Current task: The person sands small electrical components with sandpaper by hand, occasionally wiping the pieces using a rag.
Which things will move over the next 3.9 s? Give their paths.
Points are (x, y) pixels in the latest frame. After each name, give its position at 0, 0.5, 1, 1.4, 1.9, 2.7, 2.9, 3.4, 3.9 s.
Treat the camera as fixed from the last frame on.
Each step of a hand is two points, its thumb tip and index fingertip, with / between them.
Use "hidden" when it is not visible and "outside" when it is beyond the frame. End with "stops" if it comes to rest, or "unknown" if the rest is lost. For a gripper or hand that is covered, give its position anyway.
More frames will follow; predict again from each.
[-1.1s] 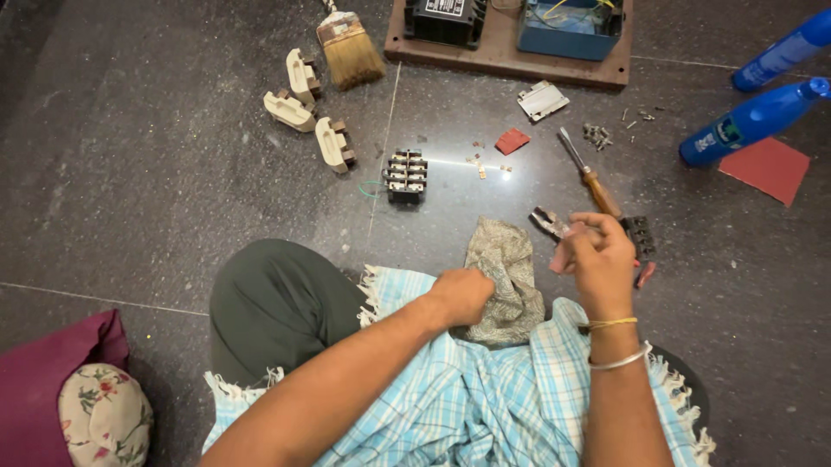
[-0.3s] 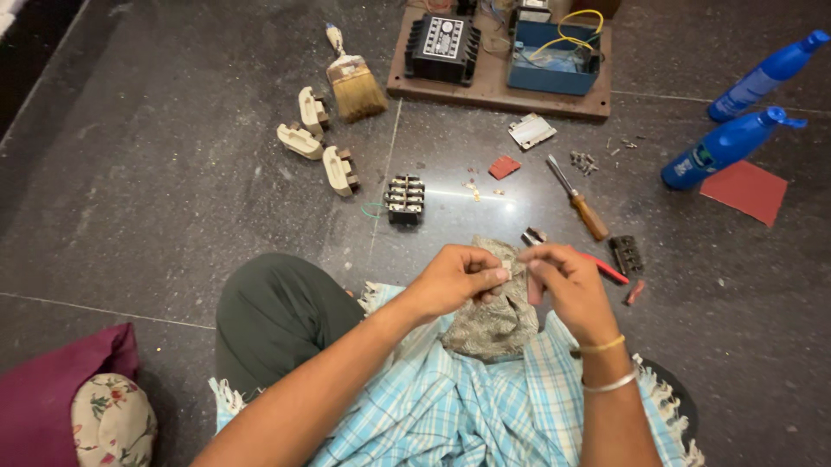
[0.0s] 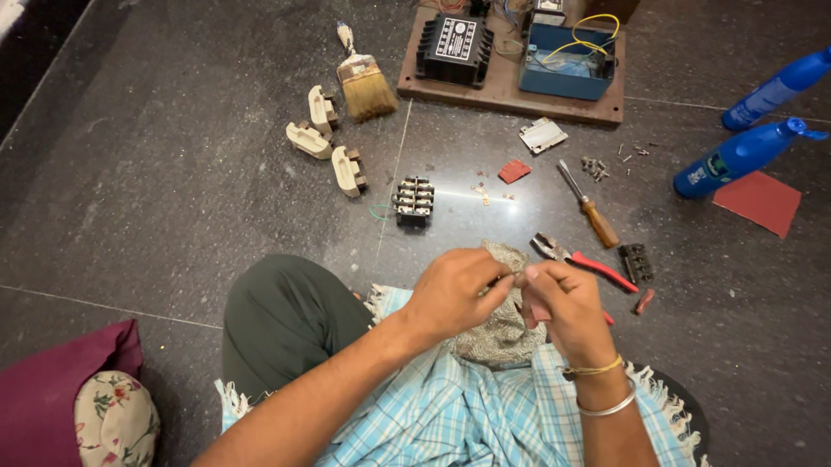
small metal contact strip: (518, 278) (528, 274) (526, 267) (518, 259) (515, 252) (516, 258) stops
small folded red sandpaper piece: (534, 307) (540, 303) (554, 263) (521, 260) (521, 247) (518, 251) (517, 243) (518, 245) (528, 242)
left hand: (510, 280)/(504, 274) (517, 277)/(511, 266) (516, 269)/(520, 272) (510, 258)/(517, 259) (508, 255)/(514, 253) (510, 258)/(511, 259) (512, 265)/(513, 265) (510, 261)/(513, 264) (513, 261)/(515, 256)
right hand: (532, 271)/(520, 285) (544, 271)/(537, 277) (545, 266)/(545, 243) (523, 253)/(522, 240) (521, 252)/(531, 241) (526, 251)/(528, 242) (525, 251)/(525, 245) (523, 253)/(526, 246) (526, 251)/(536, 248)

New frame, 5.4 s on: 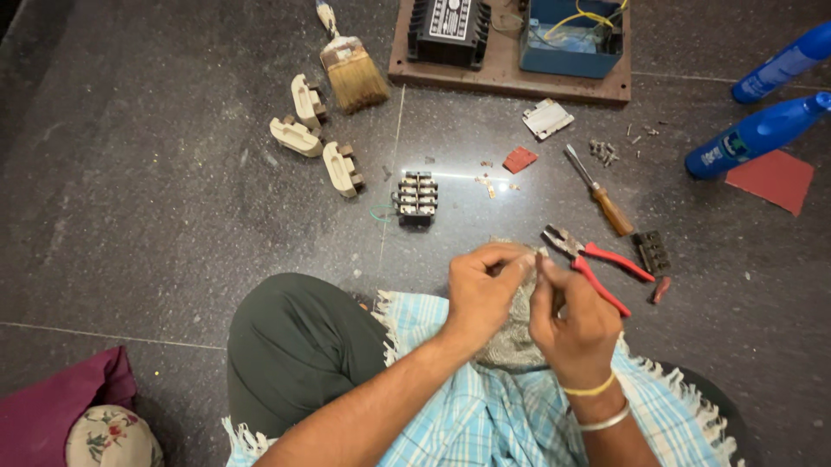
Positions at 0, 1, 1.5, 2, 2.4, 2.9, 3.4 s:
small folded red sandpaper piece: (541, 263) (546, 260) (551, 261) (549, 257) (546, 268) (545, 263) (561, 274)
right hand: (544, 268)/(552, 264) (552, 270)/(562, 259) (555, 269)/(567, 259) (558, 273)/(561, 259) (554, 280)/(551, 264) (552, 272)/(551, 260) (562, 277)/(569, 272)

